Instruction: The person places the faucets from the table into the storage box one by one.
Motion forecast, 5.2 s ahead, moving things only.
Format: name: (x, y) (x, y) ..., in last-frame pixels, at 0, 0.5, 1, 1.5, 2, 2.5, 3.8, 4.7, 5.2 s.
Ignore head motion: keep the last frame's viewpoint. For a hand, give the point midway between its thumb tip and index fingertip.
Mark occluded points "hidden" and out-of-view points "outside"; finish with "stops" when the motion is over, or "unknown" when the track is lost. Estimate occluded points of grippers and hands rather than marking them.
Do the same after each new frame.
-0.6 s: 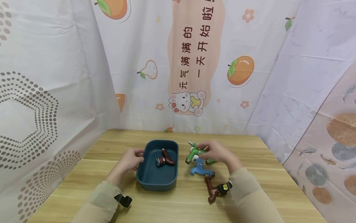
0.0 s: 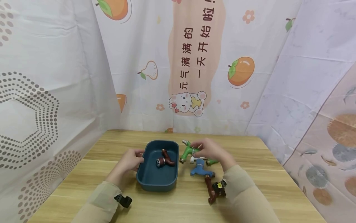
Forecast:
green faucet with silver nozzle: (189, 151) (182, 151) (177, 153) (171, 155) (166, 158) (163, 161) (163, 173) stops
right hand: (190, 153) (184, 153) (178, 155) (173, 156) (167, 160) (164, 163) (162, 166) (164, 163) (166, 161)

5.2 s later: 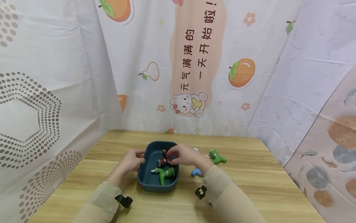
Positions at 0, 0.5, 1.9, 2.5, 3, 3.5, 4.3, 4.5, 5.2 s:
right hand: (167, 161) (173, 157) (195, 154) (200, 158) (205, 162) (210, 165) (213, 173) (213, 175) (217, 184)

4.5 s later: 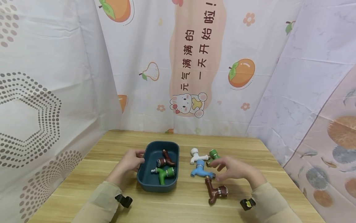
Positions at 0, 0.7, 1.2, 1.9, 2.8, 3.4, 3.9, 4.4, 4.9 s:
brown faucet with brass thread: (214, 193) (214, 193) (215, 194) (216, 191) (216, 189) (216, 189) (216, 189) (215, 186) (214, 178)
right hand: (213, 175) (216, 184) (217, 187) (218, 187) (219, 188) (220, 189) (220, 189) (220, 186) (219, 180)

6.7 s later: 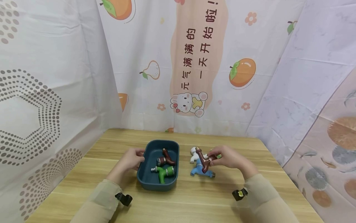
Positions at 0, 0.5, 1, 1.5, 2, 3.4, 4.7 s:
brown faucet with brass thread: (205, 161) (198, 157) (191, 154) (185, 152) (178, 154) (165, 160) (158, 168)
right hand: (208, 163) (201, 159) (194, 155) (187, 154) (180, 155) (166, 160) (159, 168)

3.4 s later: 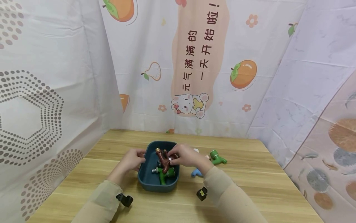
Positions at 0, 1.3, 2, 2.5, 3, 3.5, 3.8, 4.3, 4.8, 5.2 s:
brown faucet with brass thread: (166, 161) (159, 169) (155, 176) stops
right hand: (167, 161) (160, 169) (160, 169) (162, 165) (165, 161) (171, 153) (175, 150) (184, 148) (190, 148) (196, 149)

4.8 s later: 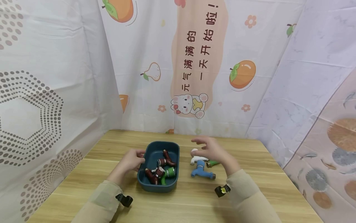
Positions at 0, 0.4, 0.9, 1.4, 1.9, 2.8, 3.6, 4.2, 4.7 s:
right hand: (190, 148) (195, 149) (200, 152) (204, 158) (205, 163) (208, 169) (208, 173) (206, 176) (206, 177)

